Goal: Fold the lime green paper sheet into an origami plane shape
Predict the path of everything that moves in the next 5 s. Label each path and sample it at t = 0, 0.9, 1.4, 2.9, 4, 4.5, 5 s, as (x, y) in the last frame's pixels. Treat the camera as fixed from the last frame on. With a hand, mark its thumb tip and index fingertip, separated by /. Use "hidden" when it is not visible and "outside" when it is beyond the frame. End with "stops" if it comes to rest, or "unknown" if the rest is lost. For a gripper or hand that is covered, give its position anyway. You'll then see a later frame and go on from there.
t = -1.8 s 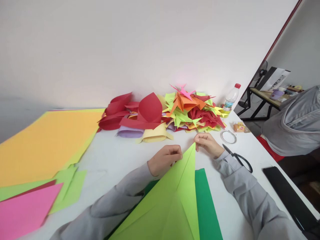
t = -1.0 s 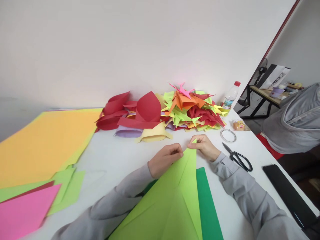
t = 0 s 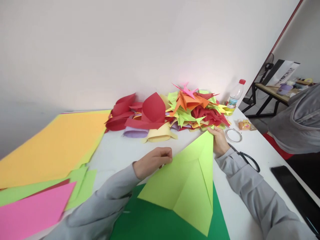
lime green folded paper plane: (186, 182) (195, 201) (193, 203) (179, 184) (161, 151) (160, 162) (165, 171)
left hand: (172, 160)/(166, 162) (180, 150)/(176, 152) (187, 147)/(182, 149) (160, 124)/(156, 128) (114, 103)/(105, 108) (118, 109)/(108, 116) (159, 123)/(157, 126)
right hand: (206, 128)/(207, 128) (187, 150)/(193, 151) (183, 151)/(185, 154) (186, 153)/(186, 156) (200, 135)/(199, 140) (183, 154)/(181, 138) (184, 159)/(186, 166)

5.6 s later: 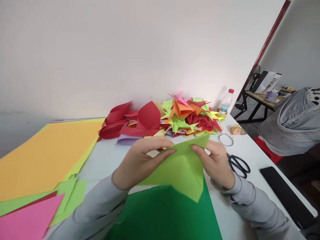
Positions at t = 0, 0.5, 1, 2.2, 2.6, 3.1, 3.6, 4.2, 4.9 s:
lime green folded paper plane: (181, 167) (180, 171) (181, 175) (179, 164) stops
left hand: (176, 150)/(177, 152) (165, 186)/(176, 189) (169, 196)/(182, 186) (169, 172)/(168, 172) (172, 177)/(171, 178) (172, 176)/(171, 180) (170, 176)/(169, 177) (169, 177)/(168, 183) (166, 180)/(167, 186)
right hand: (193, 146)/(186, 149) (187, 194)/(175, 195) (195, 198)/(182, 185) (190, 169)/(189, 161) (191, 172)/(189, 166) stops

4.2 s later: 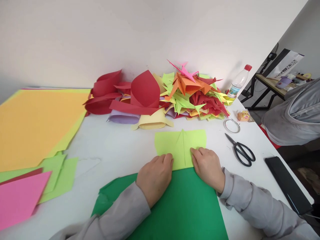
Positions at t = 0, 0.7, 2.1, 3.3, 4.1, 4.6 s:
left hand: (170, 160)/(169, 165) (166, 162)/(167, 167) (164, 165)/(176, 153) (191, 192)/(183, 167) (194, 193)/(189, 166) (196, 193)/(189, 167)
right hand: (193, 155)/(191, 151) (193, 155)/(191, 151) (190, 157)/(191, 150) (189, 158)/(190, 150) (190, 158)/(190, 150) (203, 159)/(204, 146)

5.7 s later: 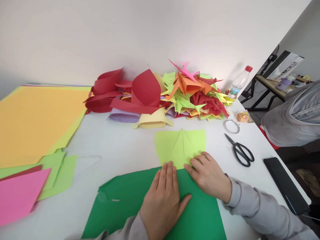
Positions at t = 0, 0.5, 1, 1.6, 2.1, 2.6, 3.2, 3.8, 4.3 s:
lime green folded paper plane: (181, 147) (180, 148) (182, 147) (184, 149) (189, 149) (189, 148) (178, 150) (176, 152) (174, 151)
left hand: (190, 192)/(176, 168) (177, 179)/(162, 182) (181, 171)/(181, 170) (182, 176)/(181, 177) (175, 173)/(178, 174) (171, 169)/(175, 172) (179, 173)/(184, 172) (182, 180)/(186, 179) (179, 179)/(185, 179)
right hand: (189, 172)/(185, 166) (190, 170)/(185, 166) (187, 166)/(186, 163) (186, 173)/(191, 178) (190, 170)/(194, 174) (192, 166)/(194, 170) (190, 169)/(189, 167) (188, 173)/(190, 176) (187, 176)/(186, 174)

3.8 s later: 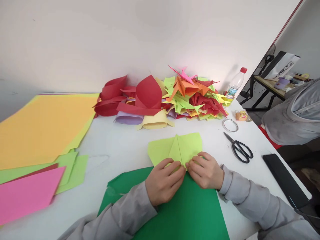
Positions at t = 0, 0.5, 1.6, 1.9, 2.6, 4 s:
lime green folded paper plane: (177, 149) (175, 149) (176, 150) (171, 149) (179, 149) (187, 154)
left hand: (182, 174)/(186, 174) (180, 173)/(185, 174) (182, 175)/(187, 175) (178, 170)/(183, 172) (177, 167)/(183, 167) (172, 152)/(171, 151)
right hand: (188, 169)/(190, 172) (188, 171)/(187, 170) (188, 173)/(192, 174) (193, 163)/(199, 168) (196, 164)/(191, 162) (207, 144)/(200, 147)

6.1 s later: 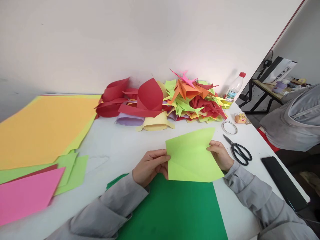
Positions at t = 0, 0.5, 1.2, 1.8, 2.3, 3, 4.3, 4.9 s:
lime green folded paper plane: (193, 156) (192, 157) (195, 163) (194, 165) (191, 146) (189, 148) (184, 148) (181, 155)
left hand: (174, 158)/(177, 157) (174, 158)/(177, 158) (172, 158)/(173, 160) (173, 163)/(177, 156) (173, 154)/(176, 153) (172, 154)/(171, 160) (170, 168)/(181, 165) (158, 150)/(160, 150)
right hand: (206, 150)/(202, 144) (206, 150)/(203, 143) (206, 146)/(204, 146) (203, 148)/(202, 148) (209, 141)/(200, 153) (197, 154)/(198, 158) (199, 154)/(196, 153) (209, 153)/(203, 143)

